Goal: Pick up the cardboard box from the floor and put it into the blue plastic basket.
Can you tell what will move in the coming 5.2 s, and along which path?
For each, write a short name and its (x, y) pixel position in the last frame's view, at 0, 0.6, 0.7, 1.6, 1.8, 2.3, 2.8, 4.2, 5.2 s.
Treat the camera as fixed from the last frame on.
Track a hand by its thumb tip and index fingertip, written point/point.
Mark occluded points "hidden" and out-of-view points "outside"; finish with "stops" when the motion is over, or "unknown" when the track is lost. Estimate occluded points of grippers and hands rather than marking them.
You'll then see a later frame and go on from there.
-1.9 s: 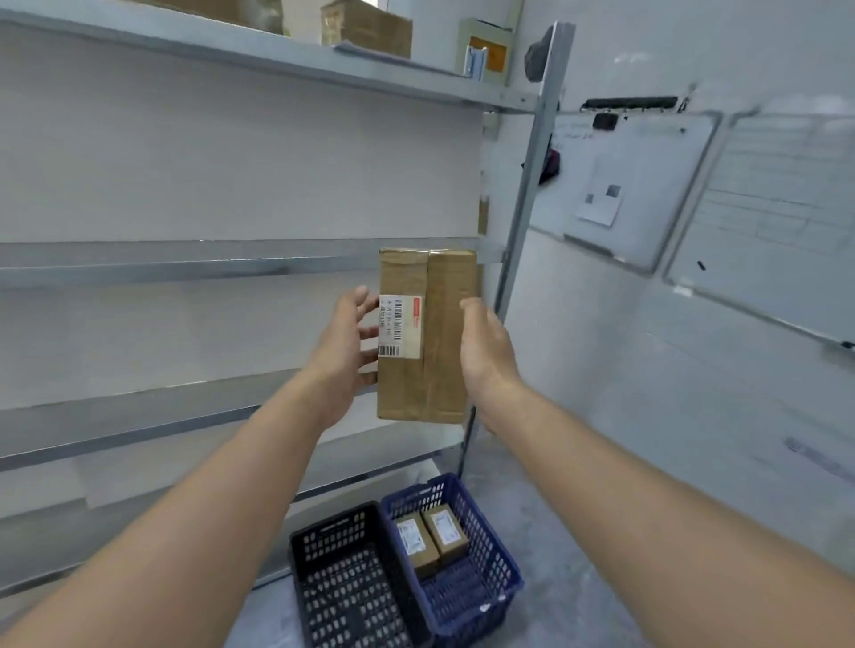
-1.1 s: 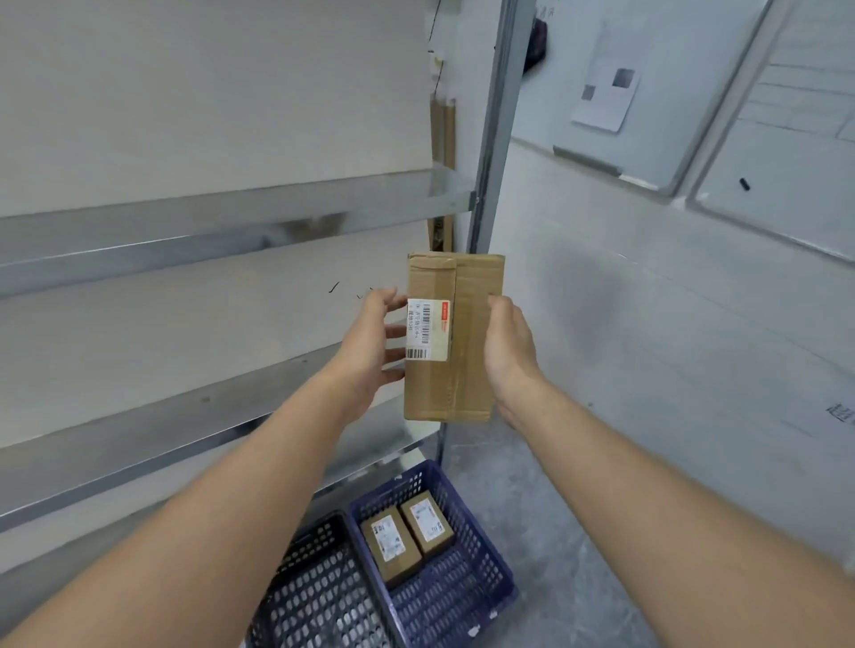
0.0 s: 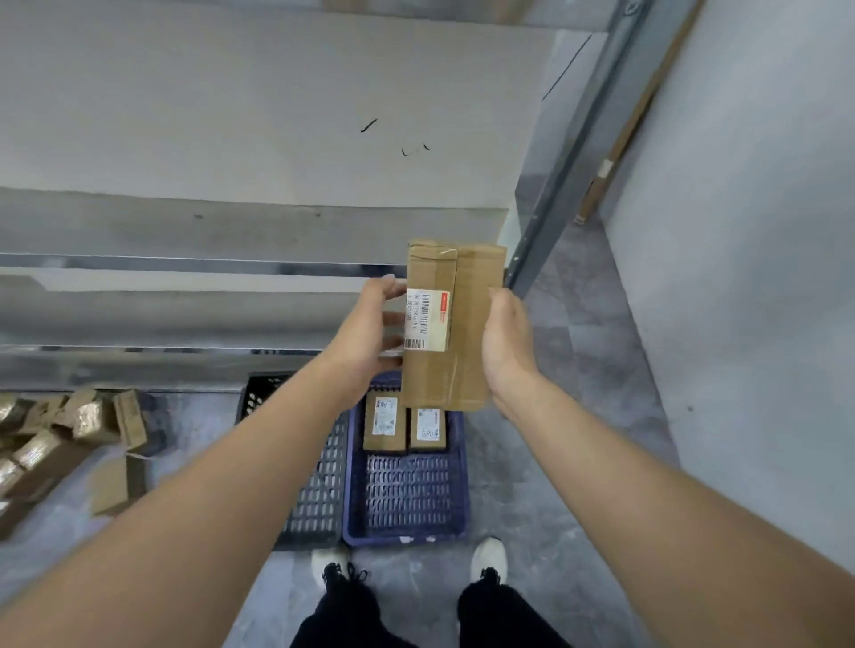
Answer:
brown taped box with red-marked barcode label: (452, 326) (437, 408) (436, 419) (422, 472) (423, 475) (425, 483) (429, 481) (427, 489) (427, 489)
left hand: (391, 276)/(421, 288) (405, 387)/(424, 394) (403, 400)/(422, 406) (406, 453)/(419, 464) (408, 452)/(418, 465) (410, 463)/(423, 476) (414, 463)/(419, 473) (371, 417)/(383, 417) outside/(68, 330)
right hand: (499, 292)/(485, 296) (461, 387)/(448, 399) (458, 401)/(444, 414) (439, 462)/(439, 466) (432, 463)/(433, 468) (435, 477)/(435, 481) (436, 471)/(443, 476) (402, 420)/(390, 422) (213, 340)/(145, 263)

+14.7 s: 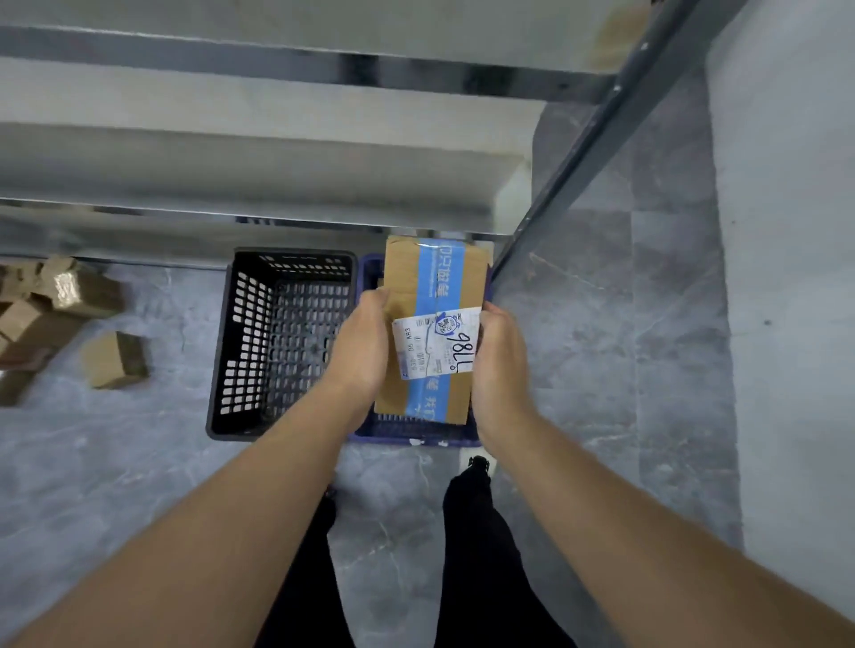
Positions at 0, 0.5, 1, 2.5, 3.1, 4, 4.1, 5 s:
flat cardboard box with blue tape: (432, 330) (414, 362) (407, 374) (395, 383) (393, 382) (400, 374) stops
left hand: (389, 287)/(424, 312) (386, 338)/(400, 349) (384, 359)/(397, 366) (381, 369)/(392, 381) (382, 367)/(395, 380) (227, 341)/(255, 347) (185, 342)/(223, 346) unknown
right hand: (474, 319)/(453, 318) (449, 357)/(428, 361) (426, 362)/(416, 365) (412, 369)/(404, 379) (413, 368)/(402, 381) (310, 349)/(316, 351) (285, 347)/(295, 345) unknown

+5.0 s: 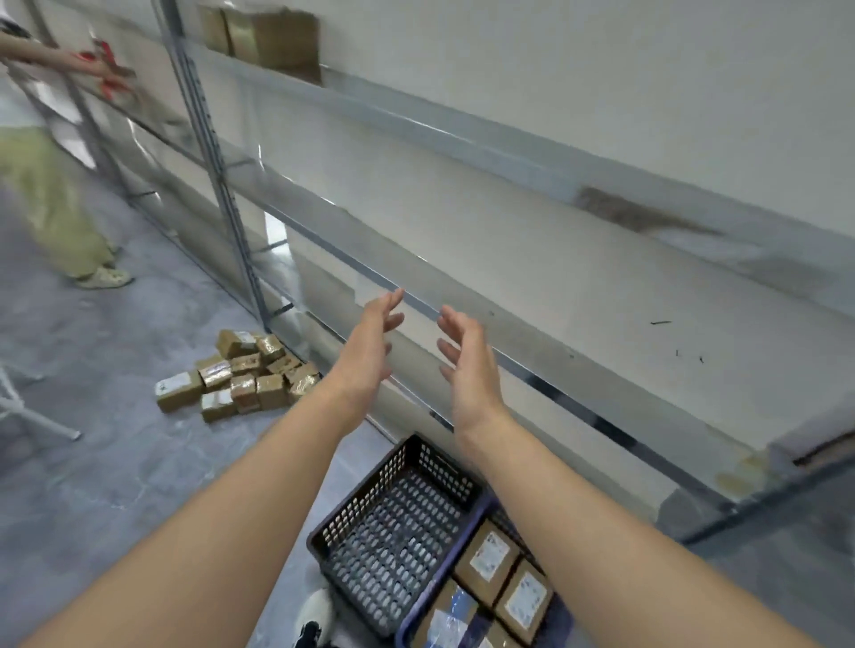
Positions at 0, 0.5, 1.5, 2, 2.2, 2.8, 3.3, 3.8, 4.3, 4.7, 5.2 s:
small cardboard box with 7786 label: (280, 440) (280, 440) (280, 440) (280, 440) (280, 440) (280, 440) (280, 440) (282, 440) (283, 435) (275, 420) (270, 397)
left hand: (383, 289)/(403, 285) (139, 274)/(188, 264) (107, 264)/(142, 266) (196, 250)/(217, 260) (207, 260)/(225, 270) (238, 324)/(247, 331) (260, 381)/(266, 388) (266, 416)/(269, 419) (261, 403)/(271, 412) (251, 391)/(249, 398) (244, 358)/(255, 370)
right hand: (456, 312)/(441, 306) (266, 277)/(253, 278) (173, 274)/(163, 281) (234, 258)/(225, 265) (241, 275)/(233, 278) (258, 334)/(256, 345) (283, 403)/(278, 408) (290, 428)/(282, 433) (297, 422)/(285, 423) (291, 415)/(277, 415) (282, 389)/(271, 387)

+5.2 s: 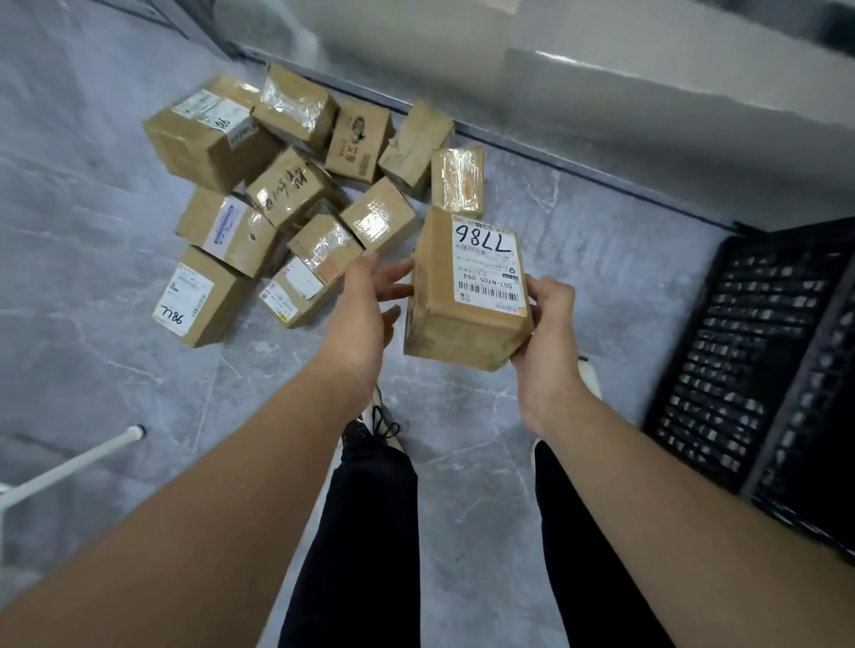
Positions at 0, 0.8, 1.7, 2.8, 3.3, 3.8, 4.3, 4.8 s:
small cardboard box with 7786 label: (469, 289) hidden hidden hidden hidden hidden hidden outside

